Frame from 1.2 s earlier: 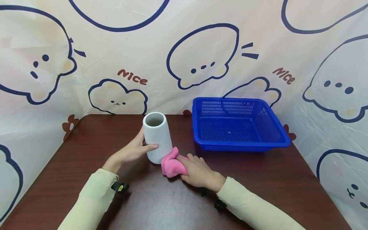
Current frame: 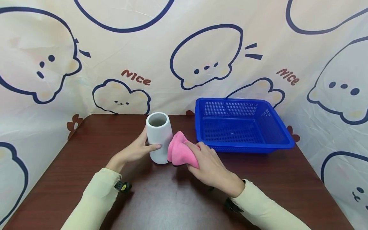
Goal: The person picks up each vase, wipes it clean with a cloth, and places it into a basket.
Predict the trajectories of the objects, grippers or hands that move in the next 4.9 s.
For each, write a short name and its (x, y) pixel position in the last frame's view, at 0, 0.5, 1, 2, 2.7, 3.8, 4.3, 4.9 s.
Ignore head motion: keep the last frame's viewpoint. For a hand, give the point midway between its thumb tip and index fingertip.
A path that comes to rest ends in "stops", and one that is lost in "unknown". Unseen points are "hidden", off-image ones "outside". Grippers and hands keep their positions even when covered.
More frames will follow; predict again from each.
pink cleaning cloth: (182, 151) (180, 140) (175, 136) (172, 136) (173, 137) (174, 141) (173, 143) (173, 146)
right hand: (183, 154) (182, 144) (177, 139) (174, 140) (174, 141) (175, 144) (175, 146) (174, 149)

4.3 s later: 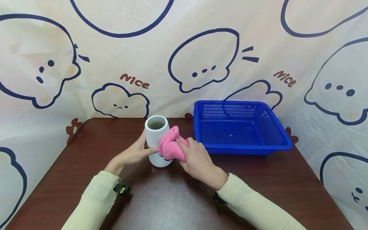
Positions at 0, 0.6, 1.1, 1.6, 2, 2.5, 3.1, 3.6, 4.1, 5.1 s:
pink cleaning cloth: (172, 146) (172, 148) (172, 149) (173, 153) (173, 154) (173, 156) (174, 159) (175, 163) stops
right hand: (174, 149) (173, 151) (174, 152) (174, 155) (175, 157) (175, 160) (174, 162) (176, 167) stops

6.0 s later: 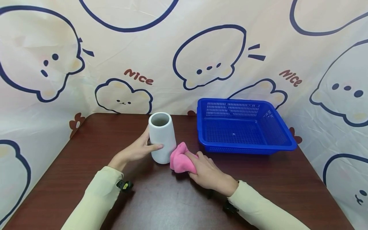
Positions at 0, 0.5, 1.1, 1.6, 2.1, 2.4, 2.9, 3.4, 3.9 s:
pink cleaning cloth: (182, 160) (181, 157) (178, 146) (174, 137) stops
right hand: (182, 163) (182, 159) (180, 149) (176, 140) stops

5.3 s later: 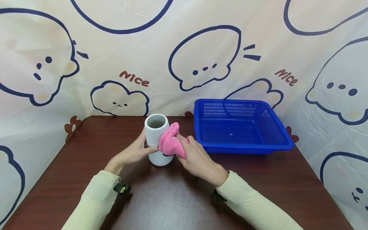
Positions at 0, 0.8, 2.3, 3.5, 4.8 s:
pink cleaning cloth: (172, 142) (172, 145) (174, 151) (175, 158) (175, 162)
right hand: (172, 145) (173, 148) (174, 154) (175, 161) (176, 166)

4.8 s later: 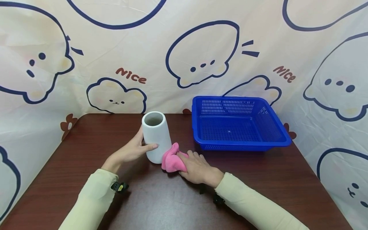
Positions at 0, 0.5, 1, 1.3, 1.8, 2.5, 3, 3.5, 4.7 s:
pink cleaning cloth: (173, 160) (174, 160) (176, 159) (179, 160) (180, 164) (183, 175) (183, 185) (186, 187) (187, 188)
right hand: (174, 164) (174, 163) (175, 163) (177, 162) (179, 166) (184, 177) (180, 188) (179, 188) (182, 189)

